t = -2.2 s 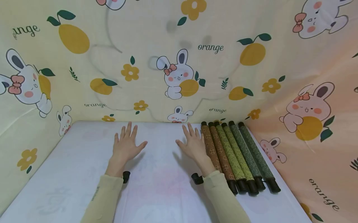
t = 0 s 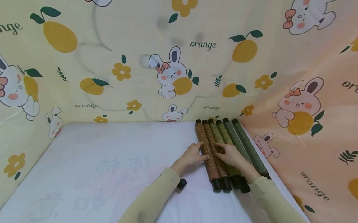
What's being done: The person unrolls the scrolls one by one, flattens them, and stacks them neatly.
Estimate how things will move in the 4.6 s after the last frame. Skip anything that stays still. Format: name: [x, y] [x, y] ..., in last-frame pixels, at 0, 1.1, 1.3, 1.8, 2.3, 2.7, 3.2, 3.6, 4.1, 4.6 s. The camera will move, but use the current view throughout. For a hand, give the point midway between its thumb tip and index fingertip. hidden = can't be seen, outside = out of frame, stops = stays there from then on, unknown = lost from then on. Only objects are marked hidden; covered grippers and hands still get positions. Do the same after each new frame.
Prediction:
brown patterned scroll: [211, 152] [209, 153] [206, 153] [193, 152] [169, 157] [155, 161] [149, 164] [148, 167] stops
left hand: [209, 149] [209, 150] [207, 151] [192, 150] [169, 155] [154, 159] [148, 162] [147, 167] stops
right hand: [218, 149] [216, 151] [213, 151] [199, 149] [176, 154] [161, 158] [155, 161] [155, 164] stops

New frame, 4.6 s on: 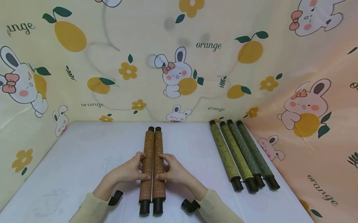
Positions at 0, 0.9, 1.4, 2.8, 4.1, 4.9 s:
left hand: [152, 168] [149, 165] [149, 164] [143, 163] [138, 161] [133, 160]
right hand: [161, 165] [169, 166] [168, 163] [177, 161] [183, 157] [189, 157]

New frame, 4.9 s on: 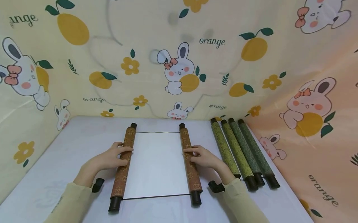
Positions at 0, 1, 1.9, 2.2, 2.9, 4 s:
left hand: [133, 156] [132, 158] [121, 160] [120, 159] [114, 162] [105, 165]
right hand: [190, 154] [201, 157] [209, 161] stops

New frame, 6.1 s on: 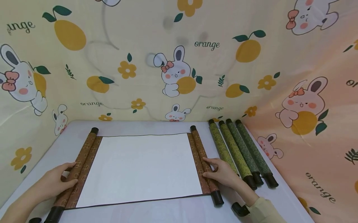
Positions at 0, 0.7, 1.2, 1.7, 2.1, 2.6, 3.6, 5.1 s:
brown patterned scroll: [143, 167] [147, 157] [148, 151] stops
left hand: [80, 172] [87, 157] [90, 152] [92, 153] [92, 155] [94, 157] [161, 132] [223, 147]
right hand: [206, 165] [209, 157] [207, 152] [206, 152] [207, 156] [209, 159] [238, 146] [236, 154]

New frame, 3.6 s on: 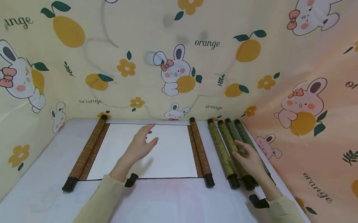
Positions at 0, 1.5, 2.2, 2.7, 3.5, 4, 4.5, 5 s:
light green patterned scroll: [227, 151] [226, 150] [224, 150] [222, 150] [216, 139] [194, 135] [170, 140] [163, 146]
left hand: [160, 131] [222, 147] [226, 150] [225, 149] [217, 139] [193, 140] [169, 140] [162, 144]
right hand: [237, 146] [235, 154] [232, 153] [230, 151] [225, 140] [201, 140] [179, 145] [172, 150]

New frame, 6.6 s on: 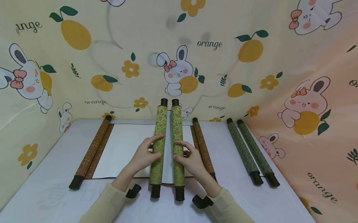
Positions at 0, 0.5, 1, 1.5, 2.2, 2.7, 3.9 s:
left hand: [167, 144] [163, 143] [160, 142] [159, 141] [158, 139] [158, 139] [151, 137]
right hand: [177, 148] [181, 146] [182, 145] [188, 139] [192, 139] [190, 139] [196, 137]

